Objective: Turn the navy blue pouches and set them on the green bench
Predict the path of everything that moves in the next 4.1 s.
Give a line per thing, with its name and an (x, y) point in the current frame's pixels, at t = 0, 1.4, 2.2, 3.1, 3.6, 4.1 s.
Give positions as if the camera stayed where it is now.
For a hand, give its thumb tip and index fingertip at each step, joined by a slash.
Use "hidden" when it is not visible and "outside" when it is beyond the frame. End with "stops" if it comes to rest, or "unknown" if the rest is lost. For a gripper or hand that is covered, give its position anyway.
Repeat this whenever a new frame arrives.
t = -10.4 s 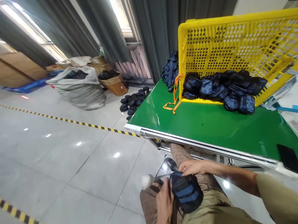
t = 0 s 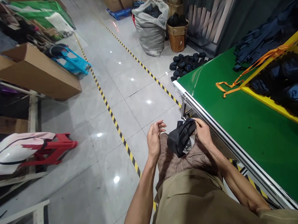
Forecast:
navy blue pouch: (181, 138) (188, 165) (205, 166) (218, 70) hidden hidden
navy blue pouch: hidden hidden outside outside (290, 127) (276, 125)
left hand: (158, 123)/(164, 122) (176, 148)/(175, 153) (197, 152)/(196, 152) unknown
right hand: (194, 122)/(190, 124) (197, 149)/(192, 144) (210, 152)/(210, 150) (236, 98)/(238, 91) unknown

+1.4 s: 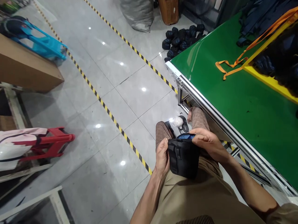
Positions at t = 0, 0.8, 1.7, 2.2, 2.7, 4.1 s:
navy blue pouch: (183, 156) (201, 155) (218, 43) hidden hidden hidden
navy blue pouch: hidden outside outside (287, 109) (272, 108) (196, 141)
left hand: (170, 140)/(169, 144) (193, 143)/(192, 141) unknown
right hand: (192, 140)/(188, 134) (206, 141)/(206, 138) (237, 80)/(240, 71) unknown

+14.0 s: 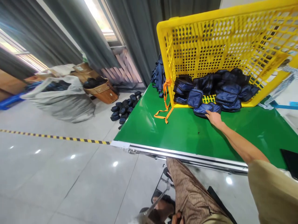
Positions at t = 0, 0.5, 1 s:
navy blue pouch: (208, 110) (194, 130) (173, 200)
navy blue pouch: (200, 113) (186, 140) (191, 159)
right hand: (206, 115)/(207, 112) (201, 140)/(197, 135) (188, 194)/(183, 183)

